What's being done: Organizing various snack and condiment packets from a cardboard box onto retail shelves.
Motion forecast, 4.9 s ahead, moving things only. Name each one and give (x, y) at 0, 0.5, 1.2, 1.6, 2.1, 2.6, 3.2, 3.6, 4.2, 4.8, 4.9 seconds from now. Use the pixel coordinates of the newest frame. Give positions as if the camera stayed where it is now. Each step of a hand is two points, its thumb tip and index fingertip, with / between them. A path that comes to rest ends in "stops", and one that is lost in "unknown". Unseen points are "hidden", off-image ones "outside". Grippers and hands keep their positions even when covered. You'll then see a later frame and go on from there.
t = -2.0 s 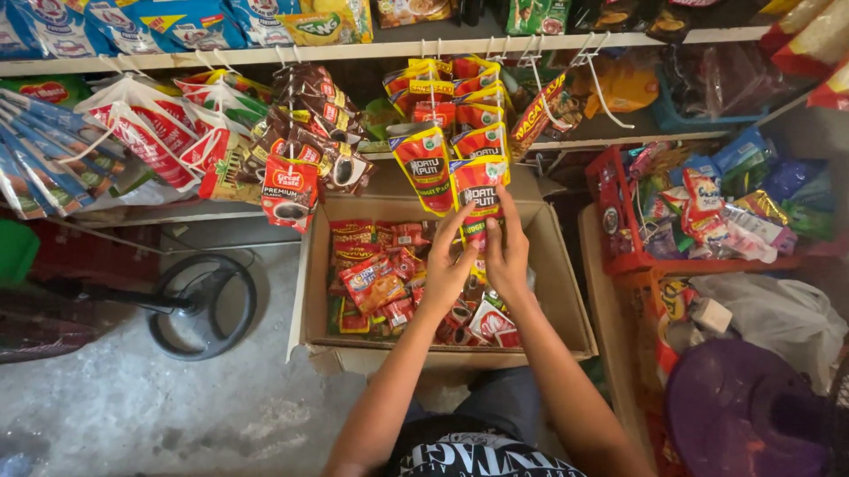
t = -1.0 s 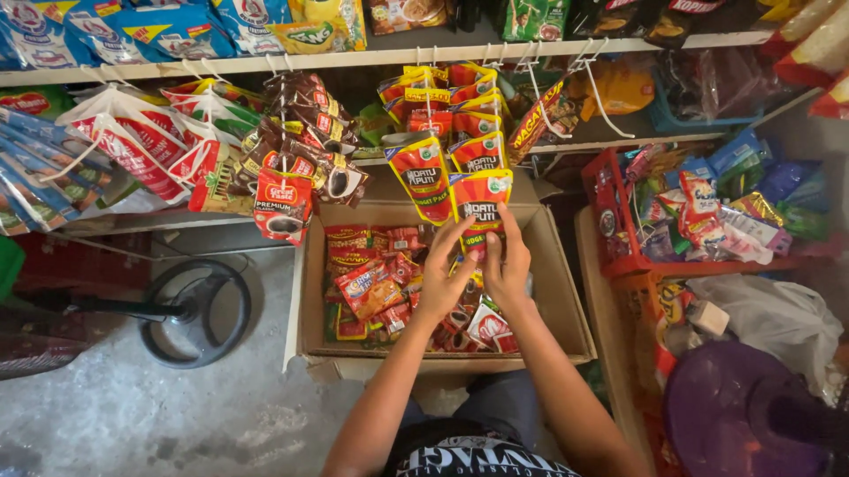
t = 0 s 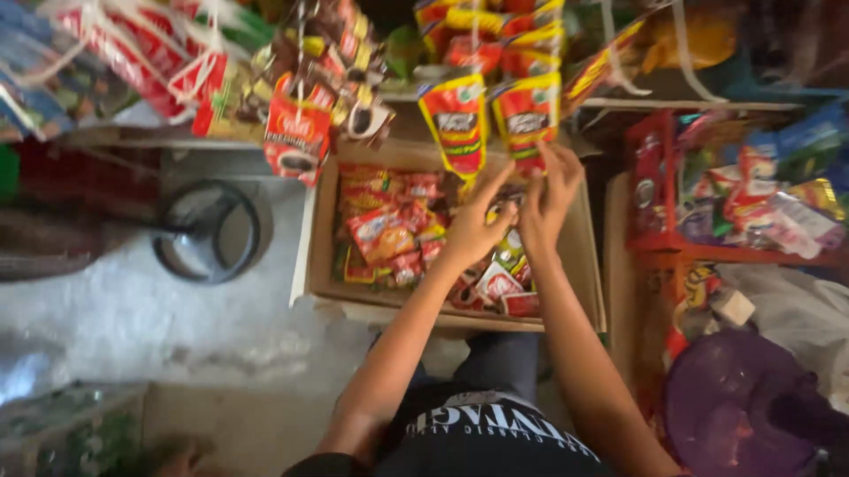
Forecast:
Crispy Fry breading mix packet: (382, 236) (382, 236) (382, 236) (349, 258) (356, 265) (406, 232) (561, 173) (591, 149) (613, 157) stops
left hand: (510, 202)/(507, 158) (412, 282)/(410, 267) (401, 303)/(389, 271) (388, 300)/(387, 267) (400, 299)/(390, 289) (405, 287)/(401, 260) (524, 208)/(524, 185) (556, 192)/(555, 170) (581, 197)/(579, 176) stops
right hand: (538, 171)/(541, 145) (438, 290)/(424, 275) (434, 233)/(441, 195) (409, 286)/(403, 271) (387, 252)/(378, 245) (422, 251)/(421, 241) (596, 205)/(615, 174) (637, 170)/(661, 131) (655, 174)/(675, 135) (660, 177)/(682, 132) (657, 178)/(682, 135)

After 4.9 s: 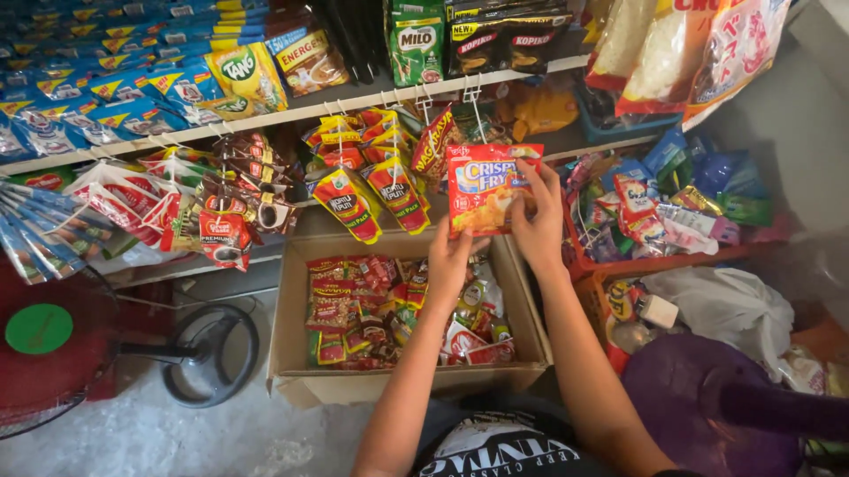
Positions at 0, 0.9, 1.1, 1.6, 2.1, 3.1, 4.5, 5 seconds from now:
Crispy Fry breading mix packet: (490, 189) (470, 134) stops
red Nagaraya cracker nuts packet: (330, 305) (330, 305) (330, 305) (330, 305) (326, 308) (412, 194) (365, 156) (365, 156)
left hand: (468, 227)/(467, 209) (427, 306)/(427, 290) (390, 313)/(392, 301) (328, 323)/(335, 313) (322, 337)/(324, 328) (410, 201)/(380, 165) (372, 312)/(369, 298) (339, 328)/(340, 321)
right hand: (521, 198)/(521, 162) (468, 292)/(461, 278) (441, 306)/(438, 296) (359, 324)/(354, 320) (337, 315)/(331, 305) (425, 197)/(429, 157) (405, 298)/(403, 281) (364, 319)/(359, 304)

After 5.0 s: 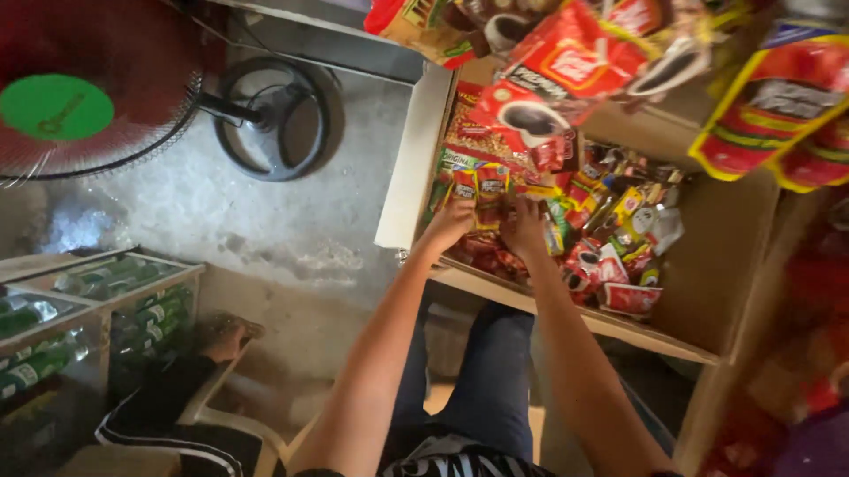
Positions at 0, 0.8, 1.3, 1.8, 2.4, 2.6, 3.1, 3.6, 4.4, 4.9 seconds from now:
red Nagaraya cracker nuts packet: (475, 126) (483, 164) (505, 227) (691, 300) outside outside outside outside outside outside
left hand: (476, 216)/(475, 204) (465, 214)/(452, 190) (475, 198)/(482, 197) (674, 288)/(668, 244) outside outside outside outside (675, 261)/(701, 223) (505, 263)/(504, 245)
right hand: (508, 217)/(508, 195) (505, 155)/(508, 146) (540, 243)/(546, 235) (750, 305)/(764, 273) outside outside outside outside outside (521, 293)/(531, 241)

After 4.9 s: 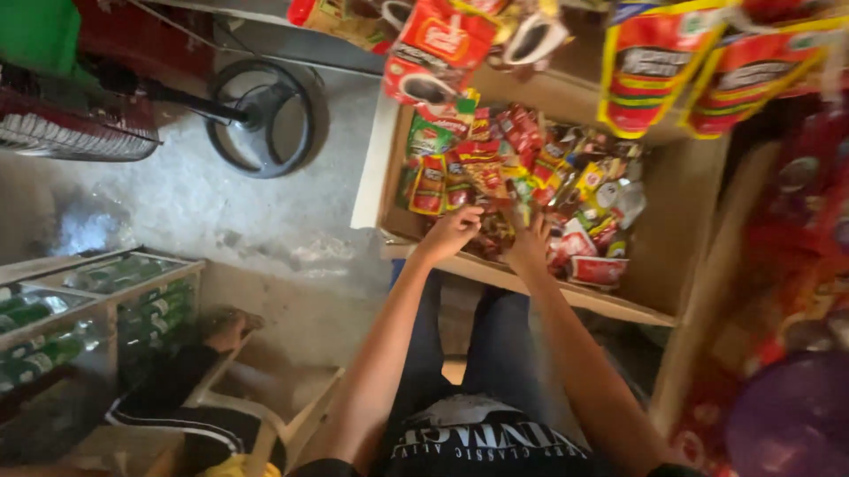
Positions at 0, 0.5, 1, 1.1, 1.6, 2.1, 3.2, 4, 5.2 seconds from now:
red Nagaraya cracker nuts packet: (483, 168) (480, 168) (440, 186) (465, 182) (794, 191) outside outside stops
left hand: (482, 225)/(483, 210) (447, 204)/(457, 194) (449, 183)/(449, 166) (470, 184)/(472, 164) (736, 206)/(730, 142) outside (476, 179)/(476, 172) (471, 184)/(474, 179) outside
right hand: (500, 254)/(508, 205) (468, 195)/(474, 175) (465, 245)/(447, 226) (500, 227)/(490, 210) outside outside (526, 211)/(524, 193) (505, 156)/(503, 161) outside

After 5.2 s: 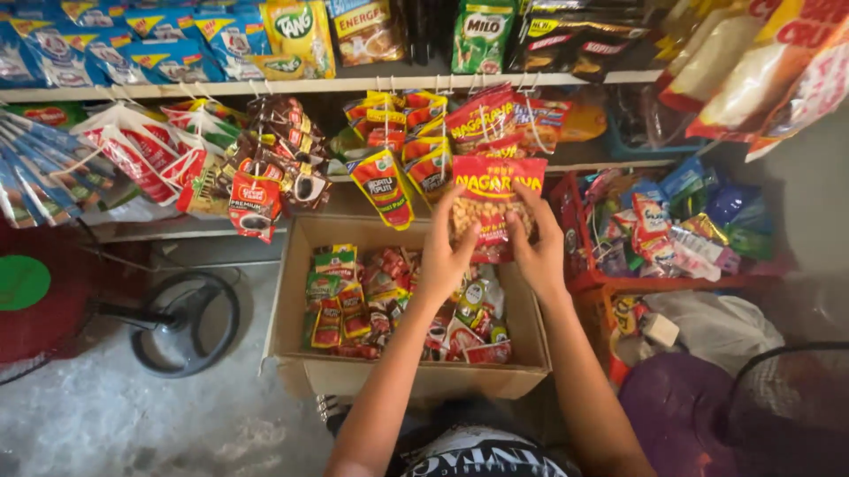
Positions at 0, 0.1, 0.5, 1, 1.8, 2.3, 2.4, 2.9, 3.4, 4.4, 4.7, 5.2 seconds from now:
red Nagaraya cracker nuts packet: (494, 205) (496, 197) (490, 192) (492, 173) (489, 153) stops
red and yellow Datu Puti pouch: (353, 310) (353, 310) (353, 310) (353, 310) (353, 310) (353, 310) (353, 310) (353, 310) (360, 312) (427, 247) (442, 232) (437, 215)
left hand: (477, 222)/(454, 188) (479, 212)/(465, 178) (472, 207)/(456, 171) (464, 215)/(449, 177) (453, 222)/(446, 186) (401, 317)/(401, 302) (389, 323)/(390, 310) (357, 349)/(362, 340) (349, 345)/(352, 339) (429, 234)/(434, 223) (438, 215)/(434, 199) (434, 198)/(422, 182)
right hand: (510, 217)/(517, 188) (511, 203)/(519, 174) (502, 197)/(507, 168) (498, 206)/(494, 175) (470, 194)/(459, 164) (421, 322)/(413, 306) (411, 334)/(408, 313) (364, 343)/(365, 342) (359, 343)/(357, 326) (427, 264)/(433, 253) (449, 243)/(463, 215) (446, 225)/(453, 188)

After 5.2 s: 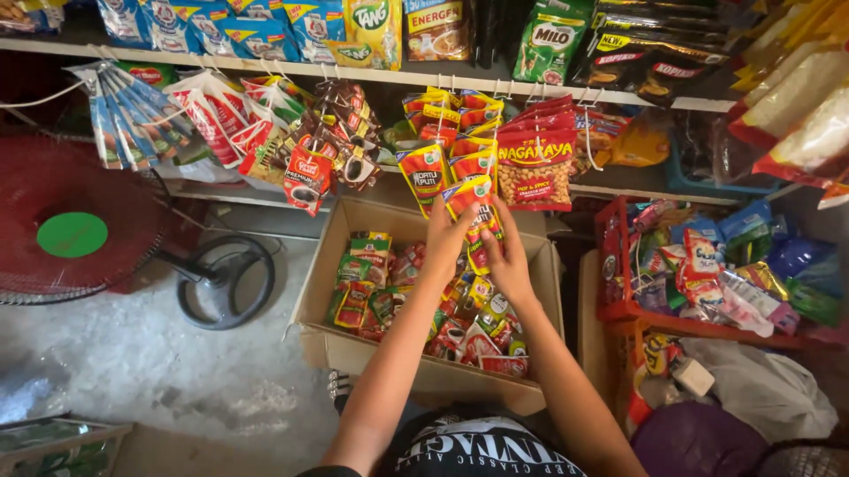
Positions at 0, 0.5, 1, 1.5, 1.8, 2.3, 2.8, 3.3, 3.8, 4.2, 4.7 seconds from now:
red and yellow Datu Puti pouch: (476, 221) (475, 200) (478, 191) (487, 179) (488, 145) (485, 134) (477, 189) stops
red and yellow Datu Puti pouch: (352, 306) (352, 306) (352, 306) (352, 306) (352, 306) (352, 306) (352, 306) (352, 306) (352, 306) (361, 314) (389, 287)
left hand: (475, 205)/(467, 187) (471, 196)/(441, 169) (476, 196)/(476, 163) (482, 186)/(469, 140) (517, 184)/(507, 134) (510, 196)/(496, 147) (445, 286)/(457, 263) (369, 333)/(374, 326) (373, 333)/(369, 309) (362, 318)/(351, 302) (396, 279)/(400, 273)
right hand: (483, 233)/(495, 199) (482, 207)/(496, 174) (488, 203)/(494, 170) (496, 145)/(495, 138) (511, 108)/(506, 101) (490, 140)/(486, 133) (502, 209)/(521, 202) (398, 329)/(390, 320) (374, 338)/(372, 340) (375, 330)/(372, 327) (405, 311)/(401, 308)

